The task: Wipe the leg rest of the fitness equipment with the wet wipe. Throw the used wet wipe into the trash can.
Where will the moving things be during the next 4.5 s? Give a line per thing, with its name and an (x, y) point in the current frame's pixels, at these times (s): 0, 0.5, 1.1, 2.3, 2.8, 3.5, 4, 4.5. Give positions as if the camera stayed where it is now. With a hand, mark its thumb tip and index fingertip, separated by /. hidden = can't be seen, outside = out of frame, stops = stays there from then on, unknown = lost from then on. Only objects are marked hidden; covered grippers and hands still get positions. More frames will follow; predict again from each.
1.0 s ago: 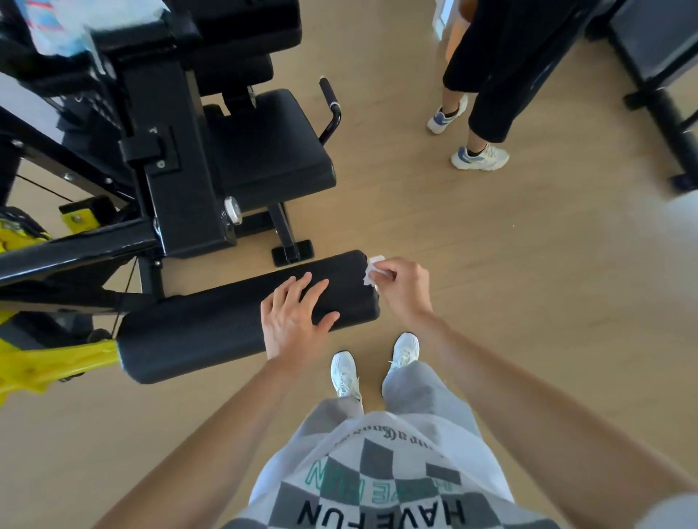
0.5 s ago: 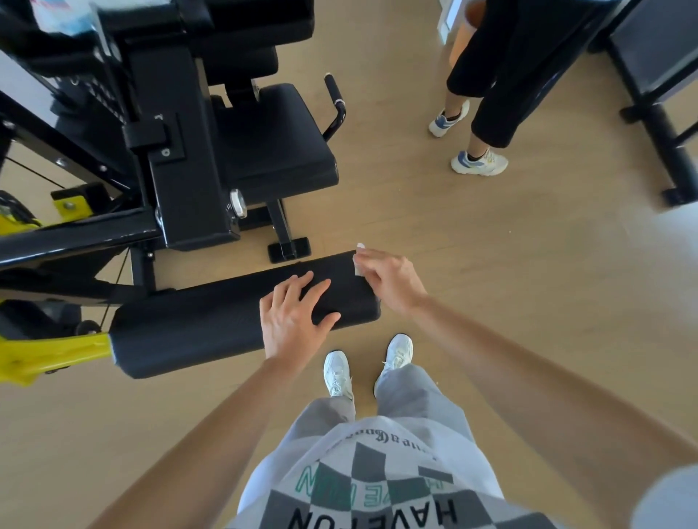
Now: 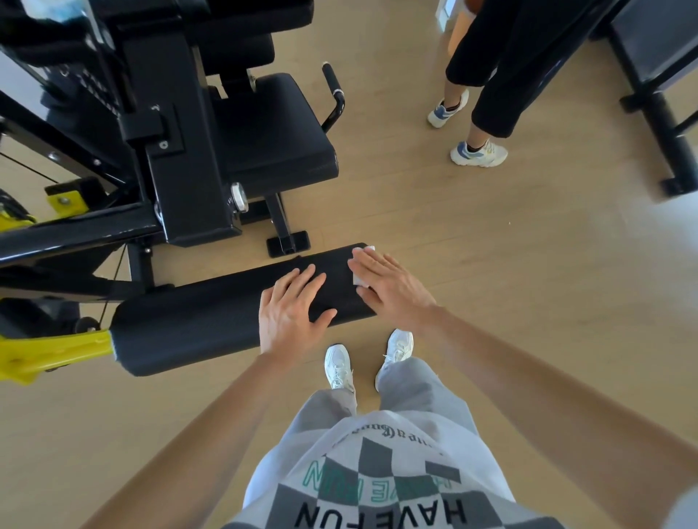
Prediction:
white wet wipe: (361, 269) (356, 253) (374, 261) (387, 295) (390, 313) (400, 311) (493, 223) (533, 115)
left hand: (328, 308)/(316, 275) (329, 308)/(317, 276) (329, 309)/(318, 277) (359, 305)/(344, 253) (364, 311)/(353, 257) (365, 280)/(355, 239) (487, 223)/(484, 217) (524, 110)/(521, 111)
right hand: (362, 286)/(354, 261) (358, 297)/(347, 268) (385, 261)/(372, 254) (396, 306)/(390, 312) (401, 318)/(385, 319) (407, 311)/(401, 310) (495, 229)/(490, 217) (540, 119)/(536, 114)

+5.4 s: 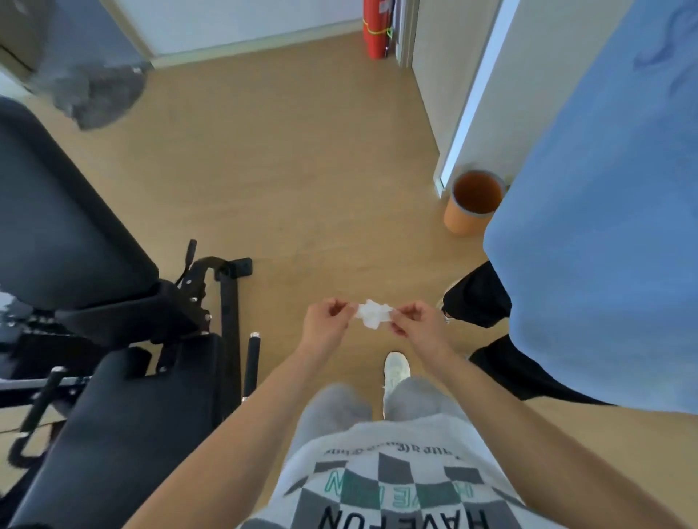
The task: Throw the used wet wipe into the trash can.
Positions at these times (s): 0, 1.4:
white wet wipe: (373, 314) (478, 160)
left hand: (352, 305)/(352, 316) (458, 160)/(464, 156)
right hand: (392, 314)/(397, 316) (476, 169)/(482, 167)

